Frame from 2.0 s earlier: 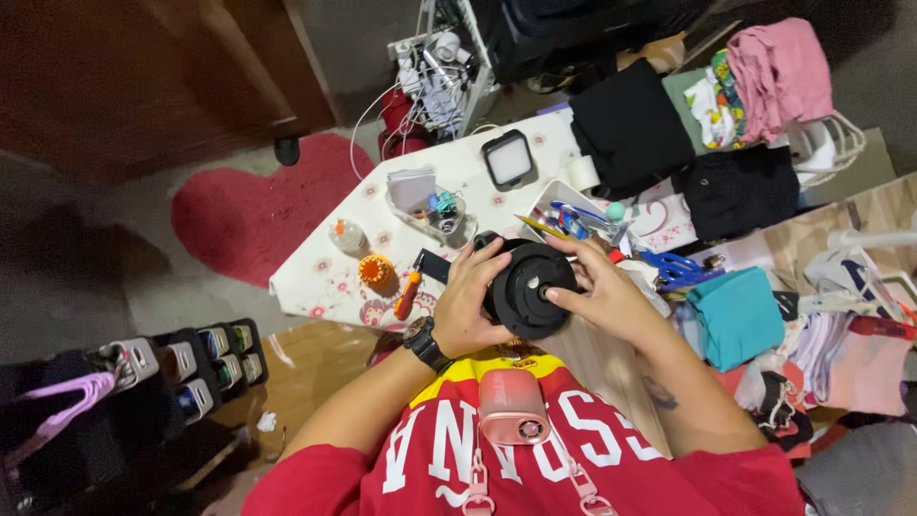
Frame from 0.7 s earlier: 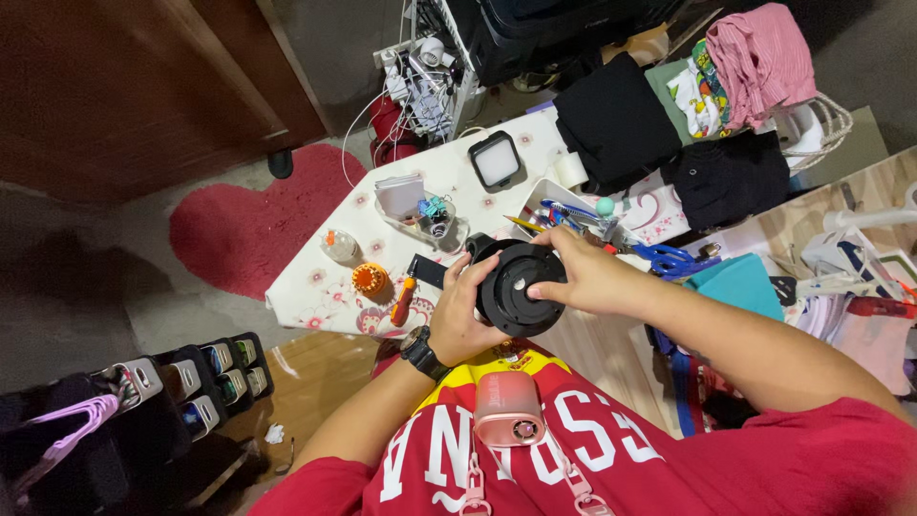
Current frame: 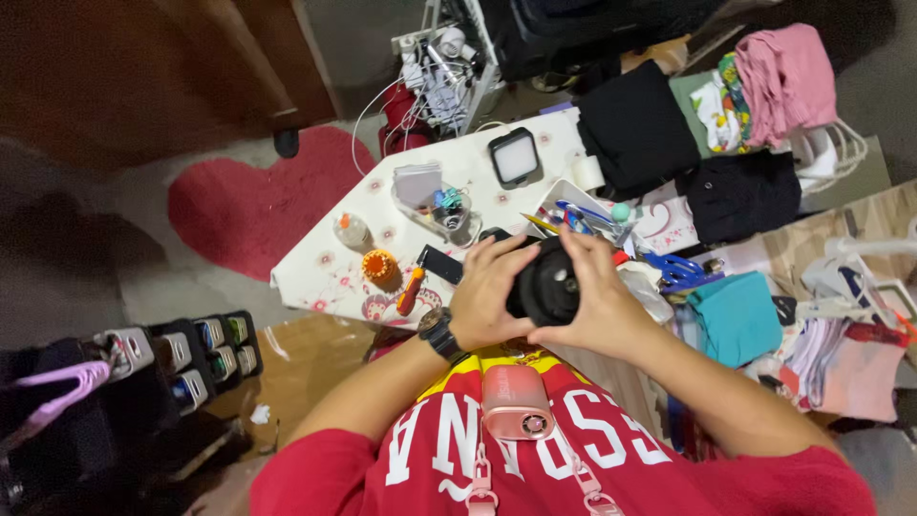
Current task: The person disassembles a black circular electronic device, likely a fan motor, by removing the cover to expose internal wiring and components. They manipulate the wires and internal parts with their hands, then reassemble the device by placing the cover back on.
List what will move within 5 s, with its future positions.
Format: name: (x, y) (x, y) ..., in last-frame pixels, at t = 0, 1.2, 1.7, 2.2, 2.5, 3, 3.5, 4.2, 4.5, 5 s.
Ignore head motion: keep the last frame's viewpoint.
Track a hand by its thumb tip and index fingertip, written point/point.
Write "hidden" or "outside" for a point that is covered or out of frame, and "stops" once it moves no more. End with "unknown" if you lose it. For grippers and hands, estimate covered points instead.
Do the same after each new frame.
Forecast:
electric motor with round black cover and wires: (546, 284) (599, 321) (602, 335) (593, 336) (593, 336) (600, 336) (622, 313) (630, 297) (627, 294) (622, 289)
steel cylindrical housing with black interior and handle: (509, 267) (517, 307) (517, 307) (517, 316) (516, 316) (521, 317) (530, 306) (527, 301) (527, 295) (524, 286)
left hand: (545, 323)/(535, 248) (475, 277)/(481, 286) (485, 280)/(515, 290) (492, 293)/(509, 309) (495, 292)/(511, 305) (496, 293)/(514, 297) (496, 282)/(520, 296) (489, 278)/(510, 294) (486, 275)/(503, 287) (481, 271)/(495, 285)
right hand: (535, 343)/(567, 227) (657, 342)/(601, 257) (693, 381)/(610, 283) (709, 403)/(615, 304) (720, 419)/(620, 317) (711, 397)/(614, 309) (687, 328)/(609, 274) (686, 303)/(622, 263) (681, 299)/(615, 261) (673, 297)/(617, 265)

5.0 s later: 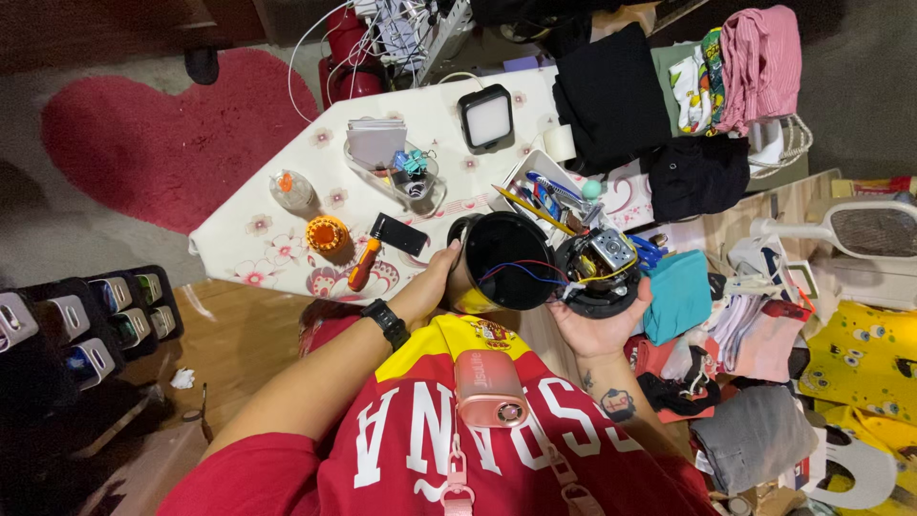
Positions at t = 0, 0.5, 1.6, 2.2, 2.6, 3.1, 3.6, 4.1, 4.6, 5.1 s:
electric motor with round black cover and wires: (599, 268) (597, 262) (589, 256) (582, 261) (587, 267) (586, 268) (585, 268) (583, 273) stops
steel cylindrical housing with black interior and handle: (502, 265) (498, 254) (500, 236) stops
left hand: (453, 242)/(465, 254) (448, 238)/(458, 255) (554, 256)/(552, 251) (527, 249)/(524, 247) (519, 256)/(519, 255) (515, 258)/(517, 258) (519, 274)/(530, 259) (524, 295)/(515, 276) (522, 292)/(515, 282) (525, 292)/(515, 284)
right hand: (649, 280)/(597, 243) (648, 270)/(594, 234) (644, 262)/(584, 231) (638, 255)/(568, 235) (646, 265)/(578, 252) (645, 269)/(574, 250) (642, 269)/(573, 252) (643, 276)/(575, 253) stops

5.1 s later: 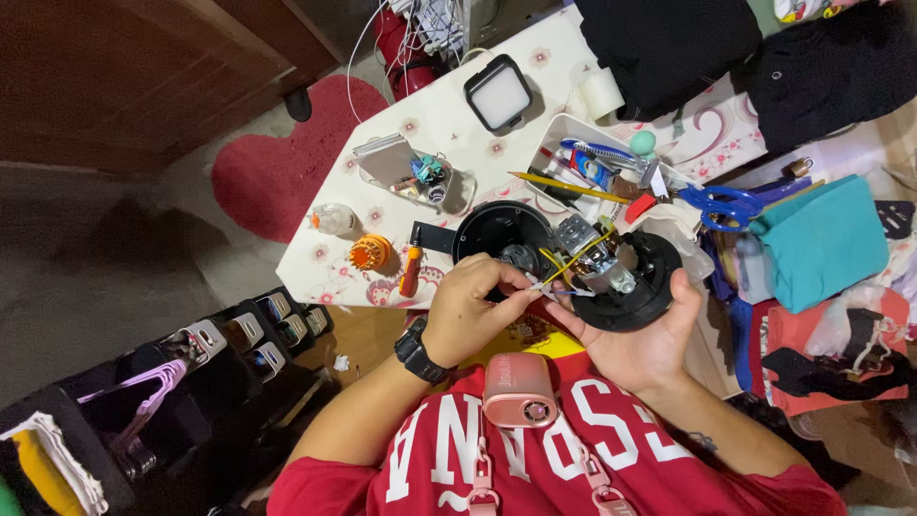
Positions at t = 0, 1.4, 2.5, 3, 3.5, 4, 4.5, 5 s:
electric motor with round black cover and wires: (610, 268) (615, 274) (611, 276) (606, 276) (618, 274) (614, 272) (627, 283) (623, 282)
left hand: (533, 295)/(521, 288) (556, 300)/(555, 289) (554, 296)/(545, 292) (551, 293)/(547, 290) (548, 296)/(542, 288) (548, 292)/(544, 286) (556, 308)/(550, 297) (553, 313)/(576, 290)
right hand: (685, 267)/(604, 243) (677, 268)/(598, 250) (666, 274)/(601, 252) (661, 275)/(598, 256) (678, 272)/(608, 250) (686, 269)/(609, 246) (693, 279)/(614, 251) (690, 277)/(609, 254)

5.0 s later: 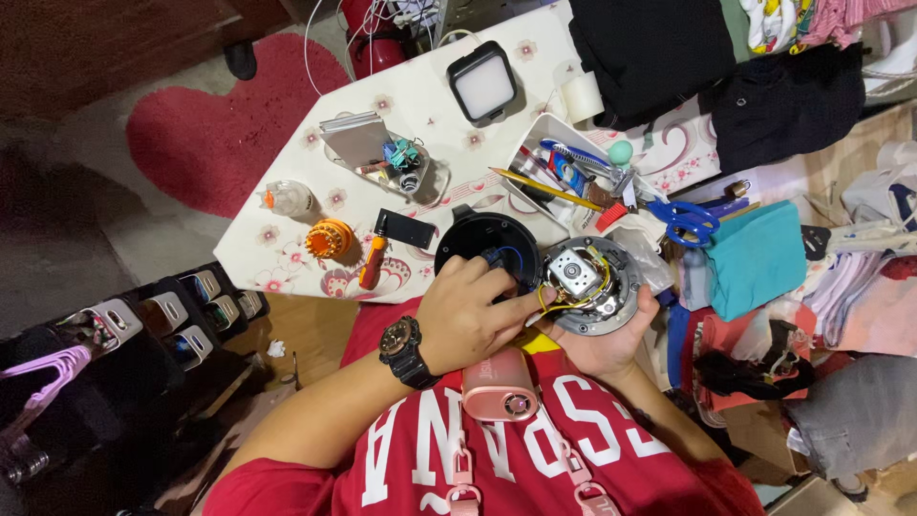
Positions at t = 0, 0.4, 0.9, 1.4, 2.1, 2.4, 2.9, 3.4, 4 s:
electric motor with round black cover and wires: (586, 284) (580, 278) (576, 275) (576, 269) (575, 257) (573, 268) (572, 278) (577, 284) (579, 284)
left hand: (526, 315)/(554, 295) (525, 305)/(550, 284) (516, 288)/(532, 266) (534, 299)/(532, 280) (530, 291)/(529, 269) (524, 292)/(528, 270) (520, 293)/(528, 278) (523, 303)/(531, 283) (518, 296)/(530, 277)
right hand: (649, 283)/(575, 255) (645, 279)/(567, 258) (643, 271)/(557, 255) (641, 265)/(557, 260) (643, 255)/(556, 259) (633, 265)/(547, 266) (590, 282)/(533, 296) (572, 289)/(537, 302) (563, 304)/(541, 308)

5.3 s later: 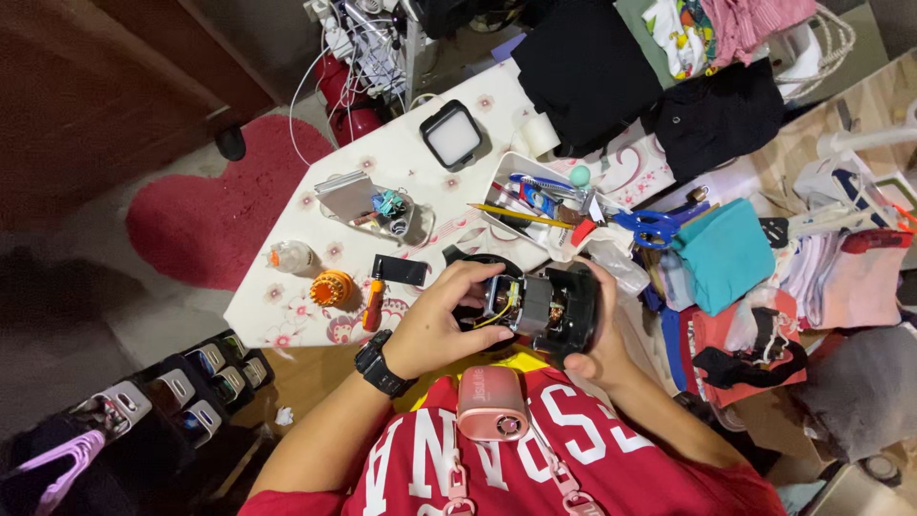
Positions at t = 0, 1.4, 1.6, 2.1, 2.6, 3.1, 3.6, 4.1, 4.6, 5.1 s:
electric motor with round black cover and wires: (545, 307) (519, 285) (520, 286) (519, 286) (514, 292) (512, 300) (538, 297) (541, 297) (538, 301) (523, 305)
left hand: (505, 337)/(505, 267) (477, 347)/(447, 301) (476, 347)/(449, 305) (477, 346)/(450, 307) (479, 343)/(452, 306) (485, 350)/(451, 300) (487, 355)/(460, 292) (492, 359)/(459, 288) (494, 362)/(463, 295) (491, 351)/(465, 291)
right hand: (568, 361)/(582, 263) (536, 276)/(532, 240) (531, 280)/(533, 241) (526, 289)/(532, 248) (520, 300)/(523, 246) (531, 325)/(528, 242) (587, 313)/(547, 250) (593, 310)/(547, 253) (590, 316)/(543, 258) (563, 349)/(538, 239)

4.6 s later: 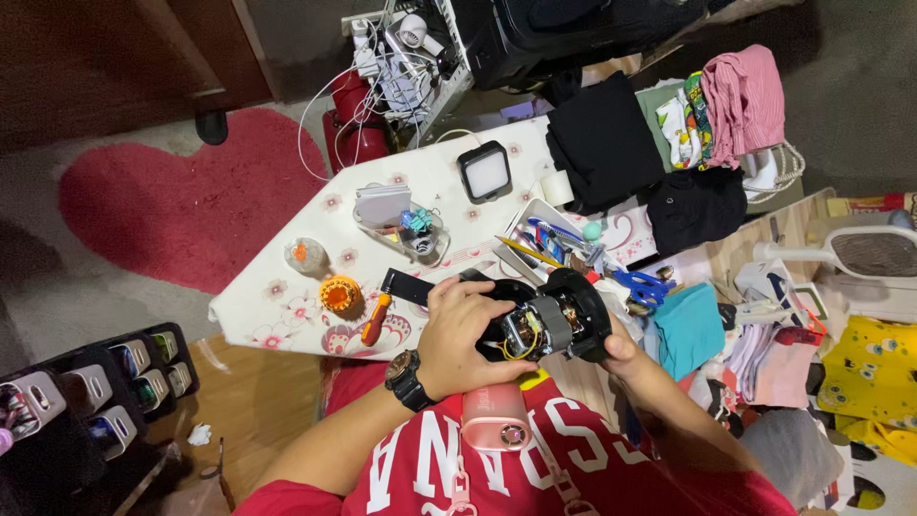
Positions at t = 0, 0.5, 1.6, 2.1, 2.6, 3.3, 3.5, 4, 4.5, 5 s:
electric motor with round black cover and wires: (559, 321) (561, 321) (574, 334) (558, 332) (552, 333) (554, 331) (549, 329) (526, 331) (511, 335) (512, 333)
left hand: (530, 371)/(510, 305) (525, 362)/(515, 301) (524, 363)/(526, 310) (544, 367)/(542, 286) (546, 358)/(542, 285) (552, 355)/(548, 287) (545, 352)/(536, 282) (532, 350)/(537, 296) (520, 349)/(528, 299) (521, 345)/(531, 299)
right hand: (617, 338)/(560, 284) (610, 361)/(571, 265) (607, 386)/(596, 273) (535, 385)/(595, 276) (553, 365)/(577, 303) (547, 358)/(574, 308) (553, 361)/(578, 305) (570, 324)/(562, 288) (558, 337)/(547, 302) (562, 331)/(552, 295)

